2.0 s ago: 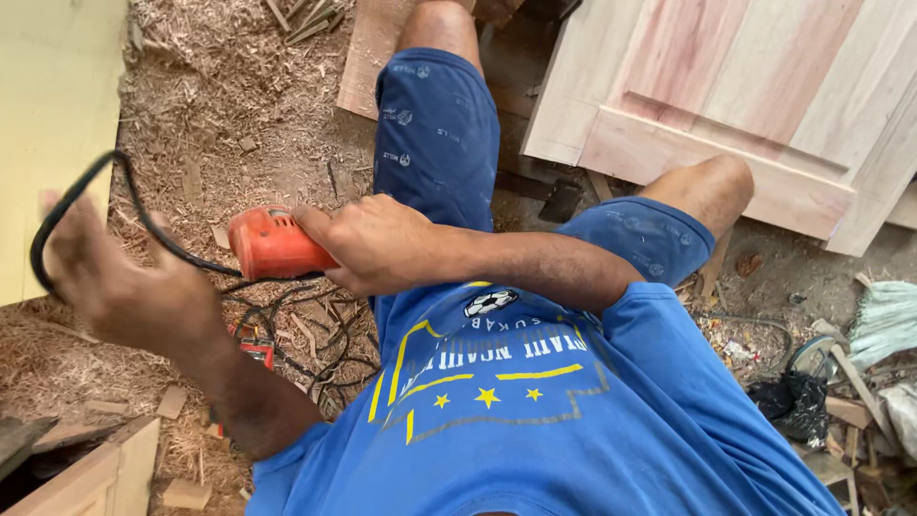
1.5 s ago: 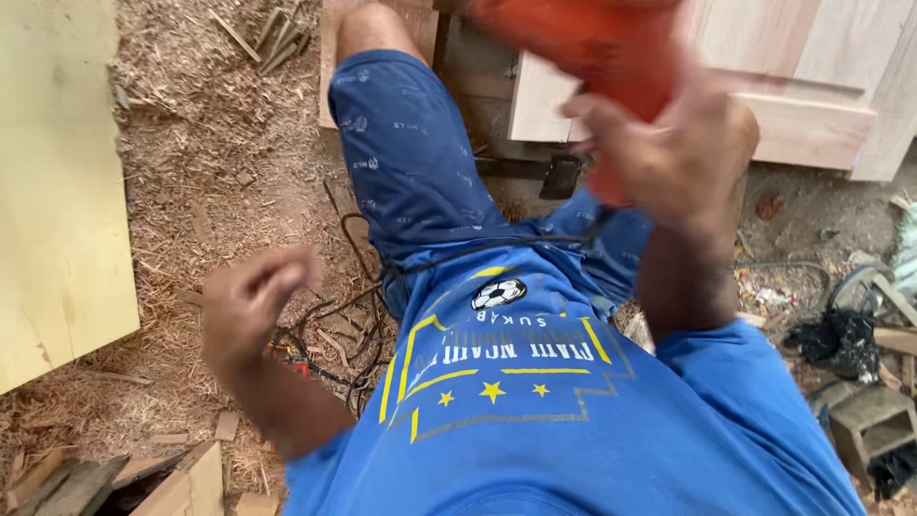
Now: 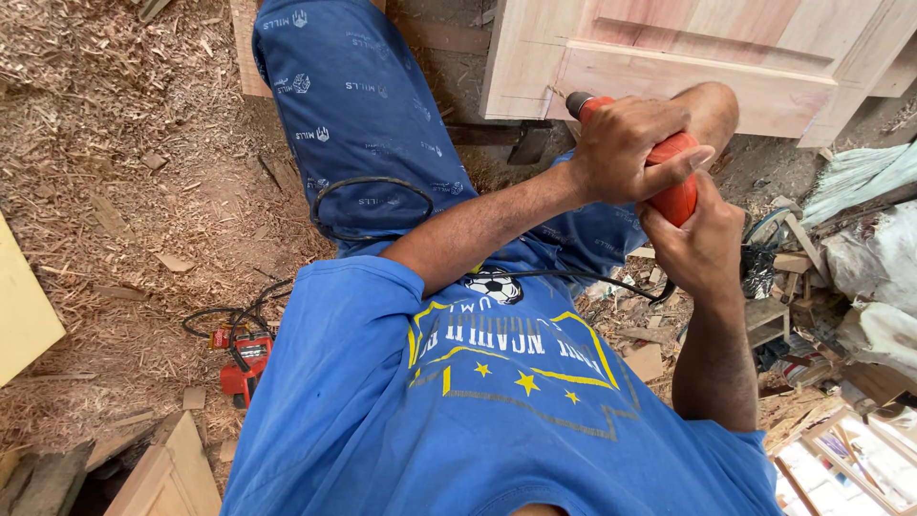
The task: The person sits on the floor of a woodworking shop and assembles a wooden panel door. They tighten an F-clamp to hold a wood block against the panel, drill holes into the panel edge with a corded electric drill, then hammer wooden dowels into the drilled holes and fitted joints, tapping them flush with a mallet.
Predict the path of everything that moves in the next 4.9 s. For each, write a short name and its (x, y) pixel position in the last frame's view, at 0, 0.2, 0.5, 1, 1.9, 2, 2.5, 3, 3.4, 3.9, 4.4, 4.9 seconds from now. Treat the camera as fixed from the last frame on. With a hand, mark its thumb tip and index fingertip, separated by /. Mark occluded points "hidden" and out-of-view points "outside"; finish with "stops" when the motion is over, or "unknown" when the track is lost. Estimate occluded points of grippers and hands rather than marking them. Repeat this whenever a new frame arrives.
orange corded electric drill: (656, 158) (655, 157) (658, 153) (645, 147) (636, 139) (635, 139) (621, 125) (633, 125) (693, 139) (680, 118) (669, 108) (657, 102)
left hand: (704, 157)/(676, 138) (702, 157)/(671, 141) (707, 151)/(674, 138) (689, 151)/(661, 130) (677, 143)/(655, 118) (675, 142)/(654, 118) (649, 113)/(630, 105) (667, 106)/(644, 100) (747, 129)/(708, 117) (730, 103)/(690, 98) (713, 98)/(678, 89) (694, 95)/(663, 83)
right hand: (642, 201)/(669, 174) (641, 203)/(667, 176) (643, 197)/(671, 159) (637, 195)/(665, 156) (635, 184)/(662, 156) (633, 183)/(661, 154) (617, 160)/(638, 124) (625, 167)/(649, 136) (668, 187)/(700, 152) (663, 167)/(682, 130) (657, 154)/(690, 97) (652, 151)/(681, 103)

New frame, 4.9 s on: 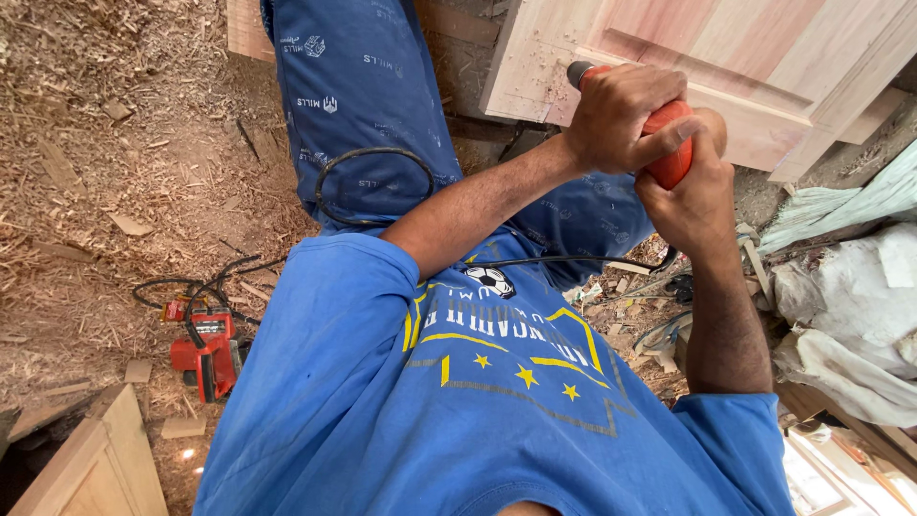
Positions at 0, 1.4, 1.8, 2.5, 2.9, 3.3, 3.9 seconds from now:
orange corded electric drill: (655, 126) (675, 164) (672, 157) (652, 142) (649, 136) (624, 125) (645, 155)
left hand: (693, 126)/(664, 108) (726, 162)/(694, 144) (722, 157)/(691, 140) (697, 140)/(673, 121) (691, 134)/(659, 119) (657, 114)/(631, 106) (692, 144)/(666, 131)
right hand: (644, 172)/(676, 130) (654, 207)/(677, 172) (652, 202)/(672, 171) (642, 187)/(672, 141) (641, 181)/(670, 135) (620, 166)/(636, 123) (631, 193)/(667, 156)

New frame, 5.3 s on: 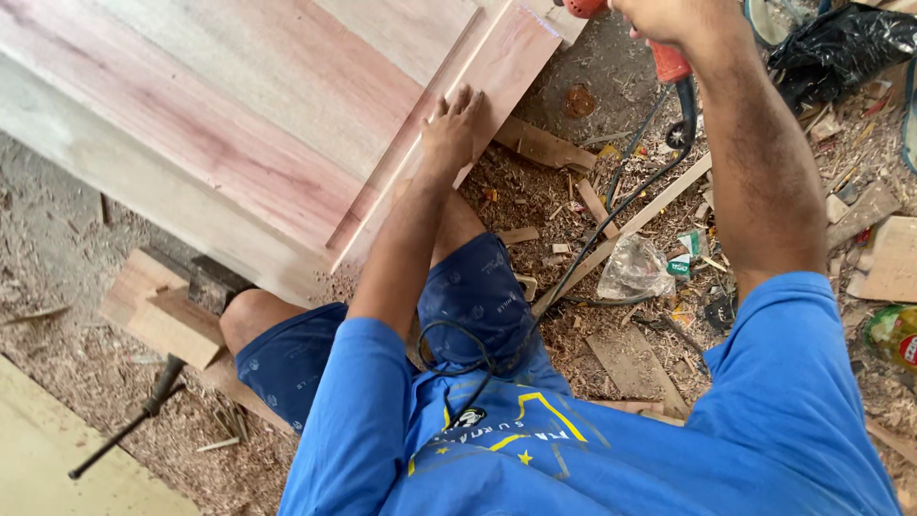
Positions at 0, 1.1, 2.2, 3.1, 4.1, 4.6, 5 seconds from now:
orange corded electric drill: (616, 7) (615, 17) (598, 44) (599, 52) (601, 35) (599, 26) (599, 22)
left hand: (460, 145)/(490, 69) (412, 89)/outside (408, 54)/outside outside/(651, 12) outside outside outside
right hand: outside (611, 51)/outside (587, 81)/(641, 31) (575, 129)/(623, 73) (604, 100)/(623, 26) (603, 89)/(617, 16) (602, 88)/(614, 12)

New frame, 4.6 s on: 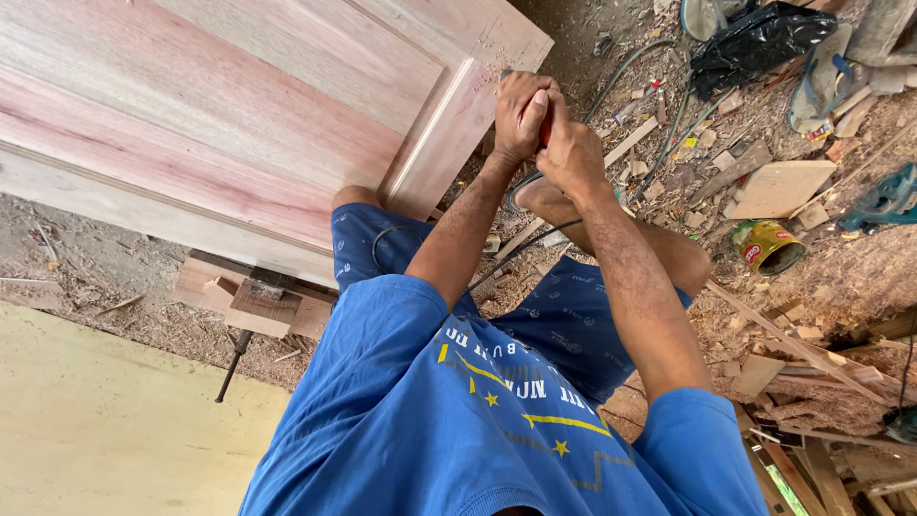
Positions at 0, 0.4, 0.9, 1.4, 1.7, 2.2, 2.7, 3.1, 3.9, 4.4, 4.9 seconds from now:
orange corded electric drill: (539, 119) (539, 118) (533, 112) (533, 107) (539, 110) (567, 130) (545, 111) (539, 103) (529, 102) (523, 93) (513, 81)
left hand: (547, 90)/(555, 80) (549, 87)/(556, 72) (538, 83)/(547, 69) (538, 76)/(545, 80) (543, 82)/(552, 89) (591, 119)/(592, 124) (570, 94)/(573, 102) (560, 86)/(566, 91) (543, 90)/(556, 88) (528, 78)/(545, 75) (513, 46)/(531, 46)
right hand: (544, 144)/(555, 89) (543, 144)/(553, 87) (540, 136)/(544, 85) (533, 139)/(546, 82) (537, 142)/(556, 87) (563, 167)/(599, 110) (548, 150)/(573, 90) (544, 143)/(564, 78) (534, 144)/(555, 81) (528, 138)/(539, 73) (522, 118)/(530, 56)

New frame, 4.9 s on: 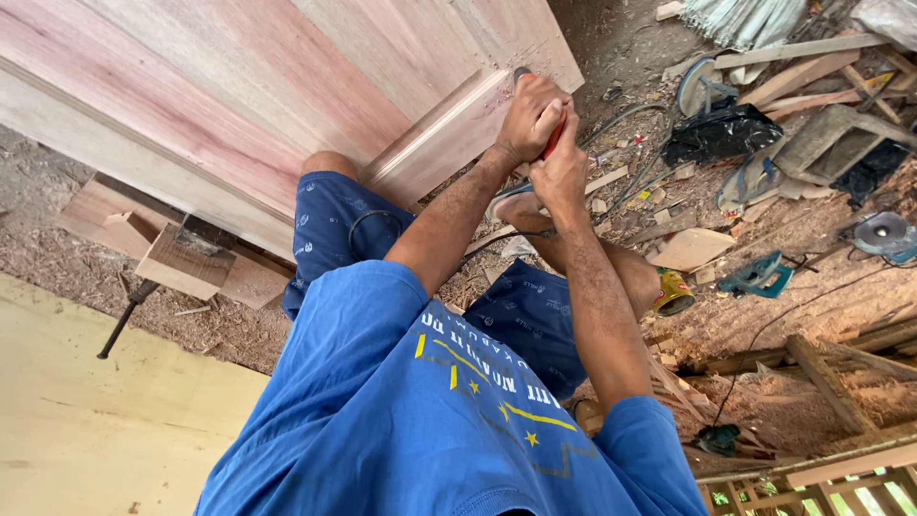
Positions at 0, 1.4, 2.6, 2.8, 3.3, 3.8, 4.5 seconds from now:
orange corded electric drill: (546, 120) (576, 154) (570, 140) (571, 136) (561, 120) (541, 120) (577, 132)
left hand: (567, 97)/(575, 97) (603, 148)/(604, 150) (581, 128)/(591, 126) (581, 123)/(592, 119) (557, 82)/(555, 52) (455, 135)/(411, 55) (441, 130)/(394, 50)
right hand: (537, 153)/(565, 101) (564, 186)/(606, 144) (557, 175)/(590, 129) (559, 171)/(588, 121) (552, 143)/(575, 92) (536, 147)/(569, 103) (571, 170)/(619, 122)

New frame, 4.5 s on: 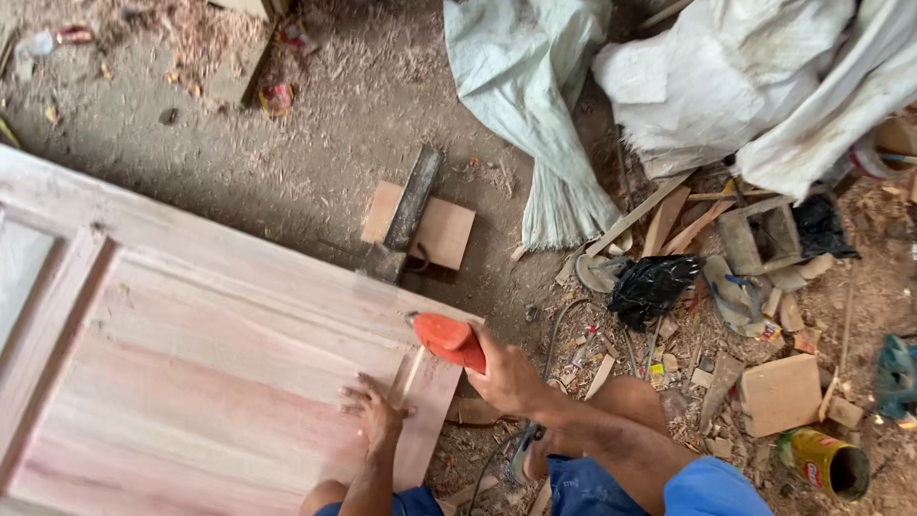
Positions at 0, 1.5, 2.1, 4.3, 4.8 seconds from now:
orange corded electric drill: (450, 340) outside outside outside outside
left hand: (418, 406)/(357, 370) outside outside unknown
right hand: (469, 367)/(474, 317) (417, 509)/(419, 504) (363, 445)/(363, 442) (487, 324)/(507, 325) (509, 330)/(535, 327)

